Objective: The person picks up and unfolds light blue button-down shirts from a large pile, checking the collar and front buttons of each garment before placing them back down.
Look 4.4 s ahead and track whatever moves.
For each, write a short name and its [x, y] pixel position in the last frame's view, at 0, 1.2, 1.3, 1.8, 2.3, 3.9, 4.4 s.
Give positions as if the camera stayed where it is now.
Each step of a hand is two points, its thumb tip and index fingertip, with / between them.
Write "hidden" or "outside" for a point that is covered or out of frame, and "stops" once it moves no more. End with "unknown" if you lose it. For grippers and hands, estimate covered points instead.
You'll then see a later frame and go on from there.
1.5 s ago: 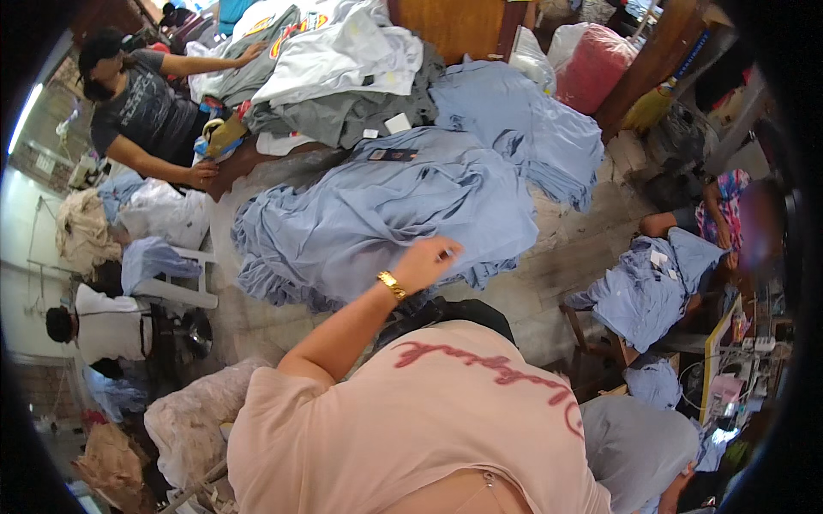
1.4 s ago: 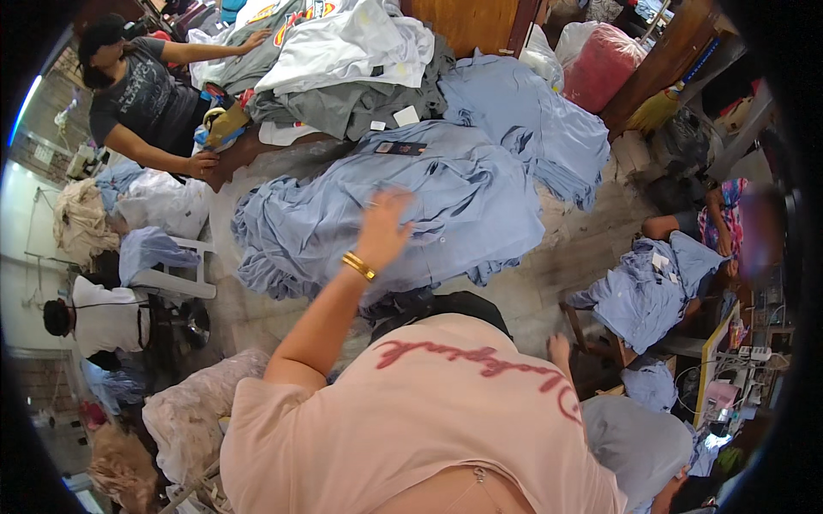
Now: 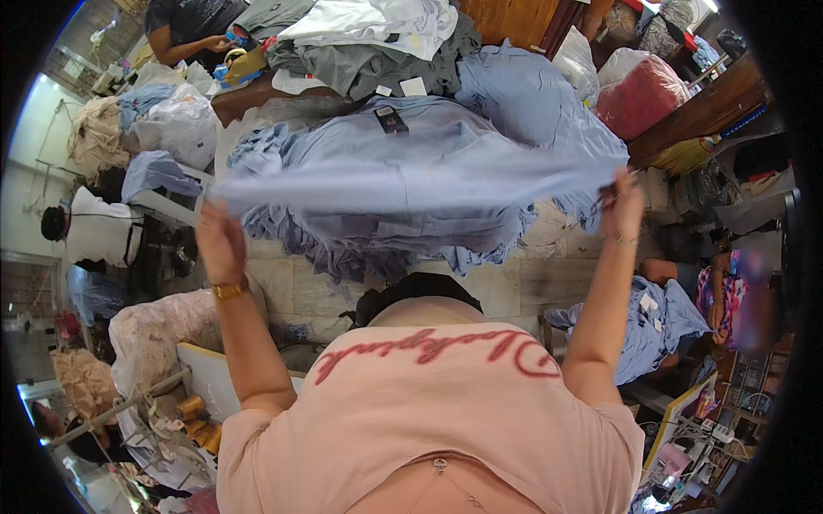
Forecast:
light blue button-front shirt: [411, 186] [398, 143] [403, 171] [410, 195] [409, 179] [411, 185] [408, 189]
small metal thread snips: [607, 193] [585, 193] [561, 228] [538, 256] [438, 187] [470, 171] [507, 216]
left hand: [222, 200]/[224, 186] [246, 222]/[244, 213] [269, 235]/[267, 229] [273, 246]/[264, 237] [407, 150]/[406, 144] [459, 153]/[462, 145] [378, 154]/[381, 149]
right hand: [617, 169]/[613, 175] [570, 187]/[567, 186] [551, 221]/[549, 219] [534, 258]/[536, 252] [433, 187]/[432, 181] [470, 151]/[474, 147] [510, 192]/[518, 188]

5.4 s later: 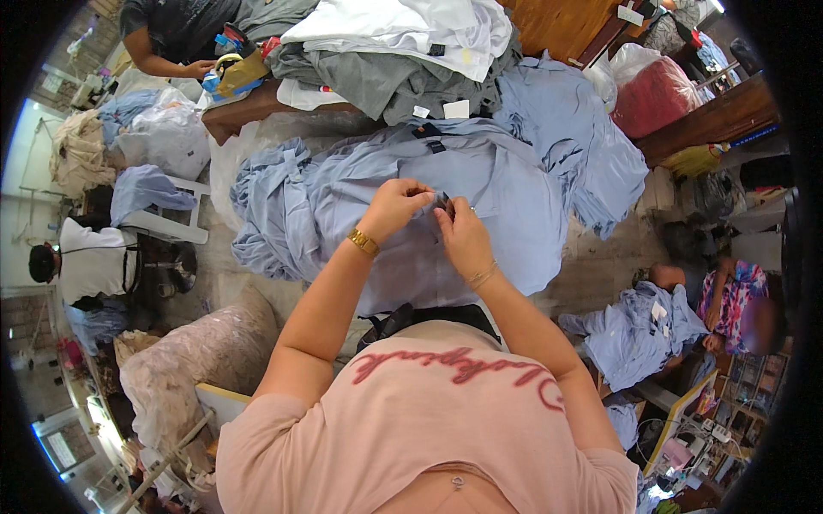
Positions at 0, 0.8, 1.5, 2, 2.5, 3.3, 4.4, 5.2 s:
light blue button-front shirt: [431, 231] [441, 226] [442, 238] [451, 241] [452, 237] [448, 239] [443, 228] [434, 220]
small metal thread snips: [446, 204] [472, 226] [457, 211] [445, 206] [442, 201] [504, 163] hidden hidden
left hand: [430, 198]/[430, 197] [435, 220]/[431, 218] [426, 217]/[423, 210] [432, 213]/[425, 209] [431, 211]/[425, 207] [415, 214]/[413, 220] [284, 215]/[280, 213] [339, 288]/[335, 284]
right hand: [439, 211]/[451, 211] [450, 229]/[457, 218] [446, 220]/[447, 202] [447, 211]/[444, 198] [444, 205]/[445, 197] [500, 140]/[493, 145] [543, 157]/[541, 159] [559, 276]/[562, 280]

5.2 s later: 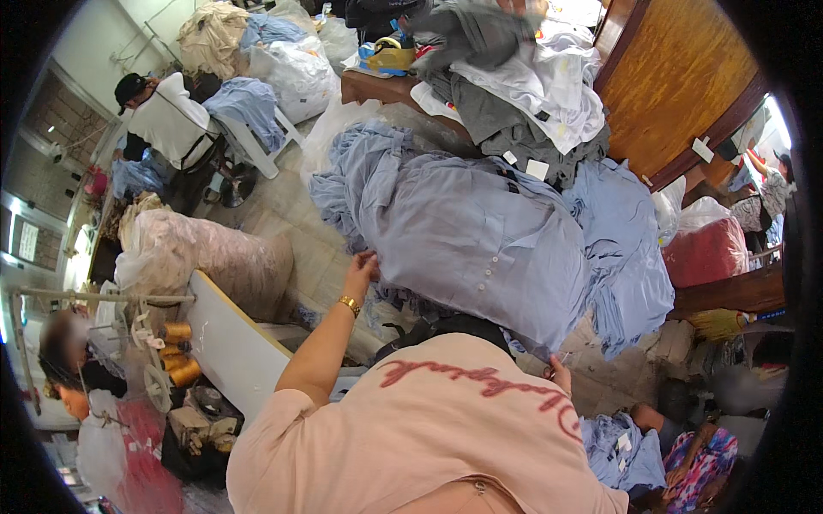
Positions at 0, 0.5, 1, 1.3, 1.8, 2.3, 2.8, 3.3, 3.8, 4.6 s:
light blue button-front shirt: [478, 251] [476, 244] [508, 164] [604, 119] [656, 200] [649, 352] [713, 279] [671, 260] [688, 254] [658, 317]
light blue button-front shirt: hidden hidden [483, 261] [483, 261] [483, 261] [483, 261] [483, 261] [483, 261] [483, 261] [470, 243]
small metal thread snips: hidden [581, 369] [705, 338] hidden hidden [765, 352] [738, 354] hidden hidden hidden
left hand: [375, 258]/[373, 255] [371, 239]/[367, 235] [399, 71]/[399, 67] outside outside [558, 209]/[586, 194] [660, 142]/[666, 133] [577, 216]/[589, 213] [570, 225]/[576, 223] [402, 204]/[388, 178]
right hand: [555, 355]/[555, 360] [573, 360]/[571, 364] [682, 255]/[688, 250] unknown

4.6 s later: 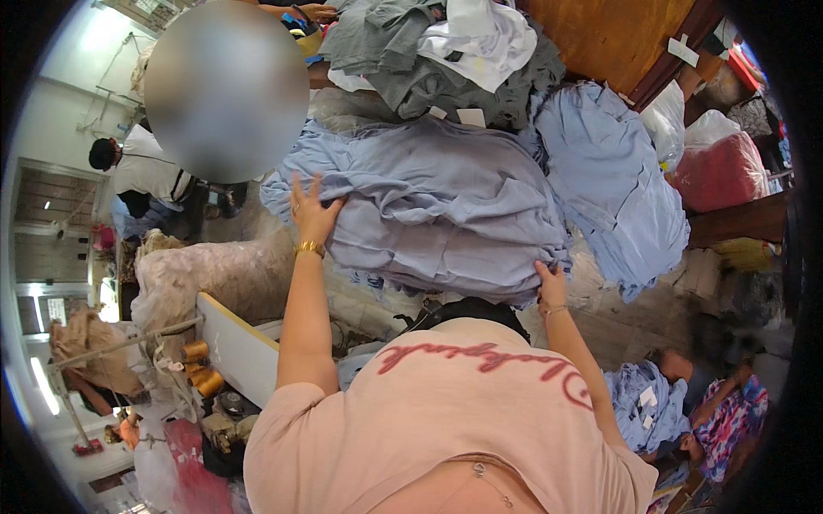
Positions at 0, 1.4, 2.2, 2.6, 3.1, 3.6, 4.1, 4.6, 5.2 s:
light blue button-front shirt: [437, 206] [459, 211] [440, 95] [421, 123] [428, 167] [423, 188] [433, 69] [442, 217] [444, 224]
small metal thread snips: hidden [584, 299] [744, 115] [750, 119] [718, 208] [663, 256] [620, 286] [589, 305] [536, 278]
left hand: [335, 195]/[314, 175] [340, 224]/[341, 243] [177, 107]/[182, 93] [106, 68]/[114, 44] [199, 118]/[210, 101] [153, 139]/[157, 115] [134, 53]/[147, 38] [284, 246]/[286, 240] [409, 249]/[411, 238]
right hand: [540, 258]/[543, 262] [590, 277]/[589, 288] [746, 98]/[737, 107] [739, 86]/[729, 94] [701, 188]/[700, 201] [776, 199]/[769, 189] [766, 130]/[761, 124] [581, 296]/[580, 298] [531, 280]/[539, 270]

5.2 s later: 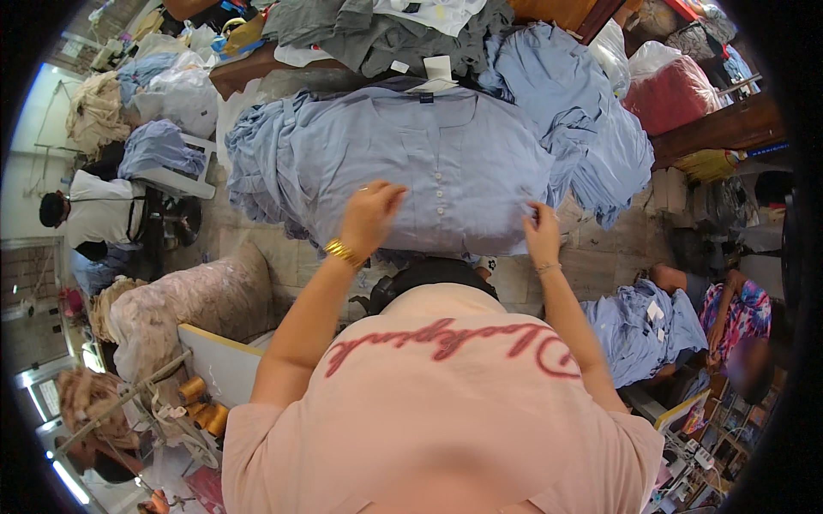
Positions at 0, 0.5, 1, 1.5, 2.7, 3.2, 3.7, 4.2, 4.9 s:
small metal thread snips: [531, 213] [480, 205] [498, 209] [598, 240] hidden hidden hidden [495, 212] [446, 200]
left hand: [402, 204]/[402, 193] [425, 193]/[424, 191] [439, 188]/[433, 184] [385, 207]/[385, 205] [418, 198]/[408, 201] [418, 198]/[408, 202] [419, 196]/[411, 200] [427, 192]/[421, 196] [437, 191]/[431, 195]
right hand: [526, 216]/[532, 205] [475, 211]/[473, 205] [491, 214]/[489, 209] [592, 243]/[589, 241] [604, 255]/[603, 255] [595, 255]/[594, 254] [585, 221]/[583, 219] [497, 221]/[495, 206] [448, 206]/[459, 201]

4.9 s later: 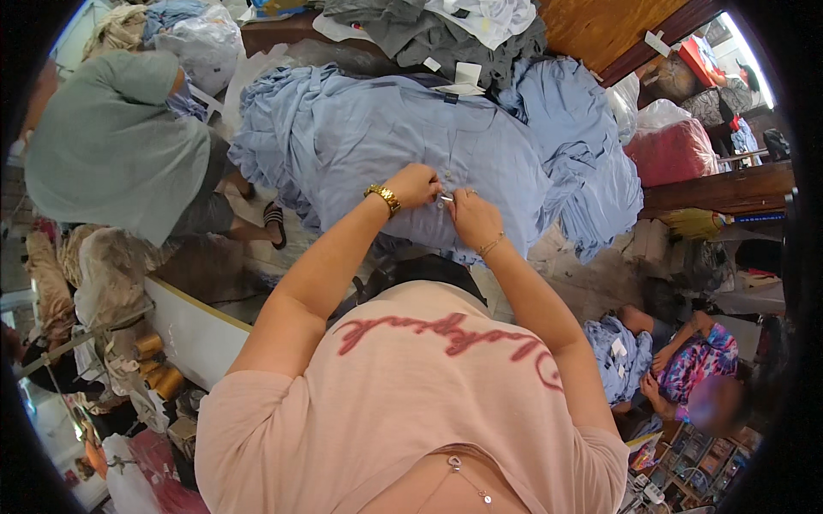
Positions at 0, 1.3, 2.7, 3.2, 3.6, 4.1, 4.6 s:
small metal thread snips: [447, 198] [481, 209] [452, 220] [457, 229] [452, 225] [456, 219] [433, 243]
left hand: [440, 188]/[433, 190] [350, 238]/[344, 229] [436, 231]/[429, 229] [438, 221]/[429, 215] [437, 227]/[428, 223] [436, 241]/[430, 238] [412, 236]/[418, 242]
right hand: [448, 203]/[459, 201] [475, 209]/[483, 206] [455, 227]/[460, 215] [458, 236]/[466, 226] [453, 232]/[462, 225] [453, 221]/[463, 216] [435, 246]/[441, 237]

